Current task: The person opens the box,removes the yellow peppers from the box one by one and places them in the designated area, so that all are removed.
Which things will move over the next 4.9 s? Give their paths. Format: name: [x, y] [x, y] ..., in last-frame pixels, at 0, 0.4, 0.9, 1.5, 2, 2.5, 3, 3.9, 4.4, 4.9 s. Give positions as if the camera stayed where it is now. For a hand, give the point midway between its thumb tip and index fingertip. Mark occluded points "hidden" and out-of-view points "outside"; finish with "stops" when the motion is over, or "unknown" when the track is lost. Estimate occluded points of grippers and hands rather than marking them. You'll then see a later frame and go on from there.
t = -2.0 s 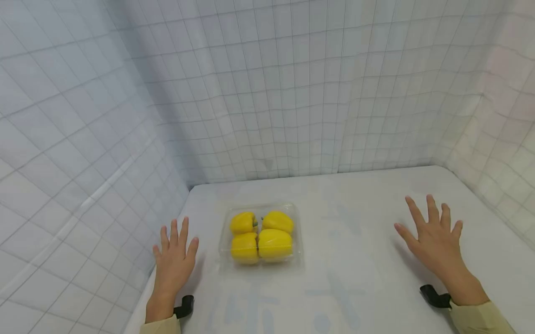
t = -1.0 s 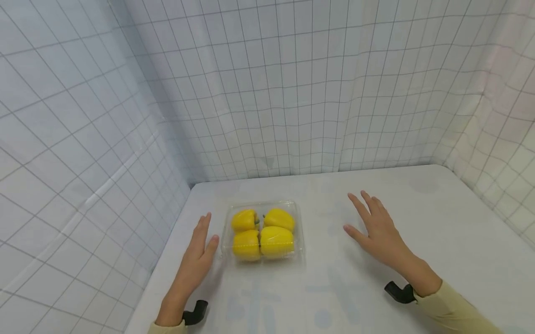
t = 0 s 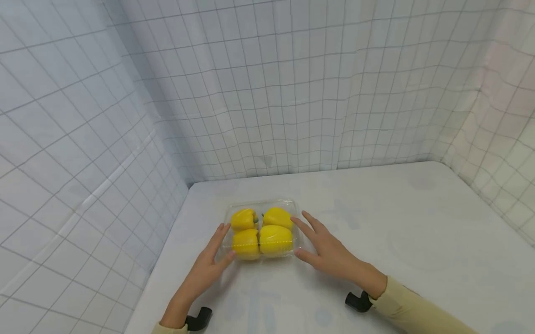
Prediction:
clear plastic box lid: [262, 225] [262, 225] [262, 225] [262, 225] [263, 224] [262, 225] [261, 224] [260, 211] [259, 201] [259, 192]
left hand: [224, 237] [227, 241] [223, 241] [219, 241] [219, 241] [219, 239] [217, 236] [214, 218] [211, 210] [215, 204]
right hand: [285, 234] [283, 237] [282, 238] [281, 239] [285, 239] [285, 238] [288, 232] [288, 218] [289, 208] [289, 201]

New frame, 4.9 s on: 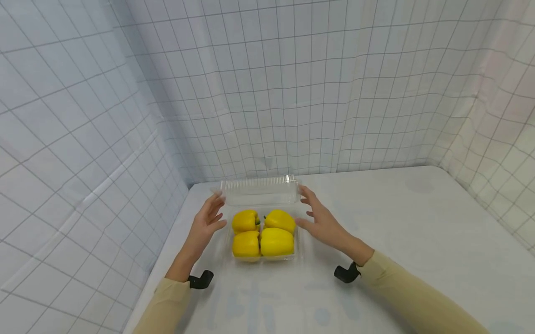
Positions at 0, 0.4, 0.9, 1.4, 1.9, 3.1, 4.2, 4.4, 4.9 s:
clear plastic box lid: [260, 193] [260, 188] [260, 180] [262, 176] [262, 187] [264, 194] stops
left hand: [216, 204] [216, 202] [219, 200] [220, 201] [221, 206] [213, 206] [216, 225] [216, 226] [220, 232]
right hand: [289, 202] [288, 201] [287, 195] [285, 196] [283, 201] [284, 202] [262, 232] [259, 238] [258, 242]

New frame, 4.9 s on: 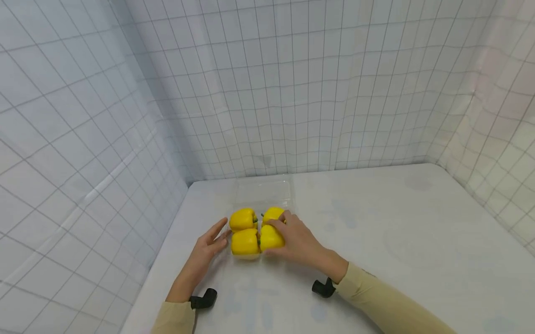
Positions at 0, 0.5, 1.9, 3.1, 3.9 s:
yellow bell pepper: [275, 238] [275, 237] [278, 225] [288, 209] [299, 201]
right hand: [256, 238] [257, 238] [262, 220] [275, 203] [288, 194]

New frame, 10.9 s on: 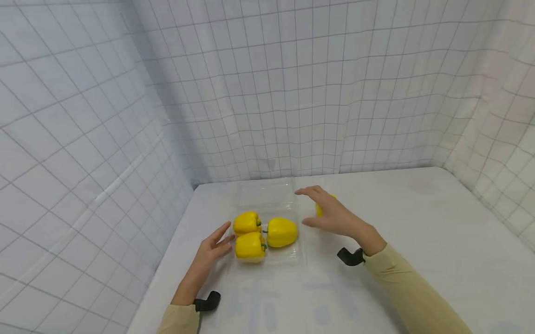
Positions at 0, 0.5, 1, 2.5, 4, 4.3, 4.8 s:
yellow bell pepper: [282, 232] [282, 232] [282, 232] [282, 230] [284, 225] [287, 225] [295, 225]
right hand: [290, 207] [275, 215] [266, 228] [266, 228] [273, 223] [277, 223] [283, 224]

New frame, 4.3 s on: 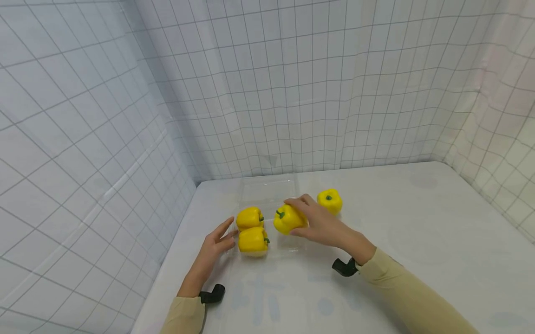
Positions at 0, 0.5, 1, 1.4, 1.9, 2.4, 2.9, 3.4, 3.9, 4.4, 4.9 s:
yellow bell pepper: [289, 219] [297, 219] [306, 218] [314, 220] [321, 223] [328, 223] [331, 223] stops
right hand: [279, 218] [285, 218] [295, 218] [304, 219] [313, 222] [320, 223] [324, 223] stops

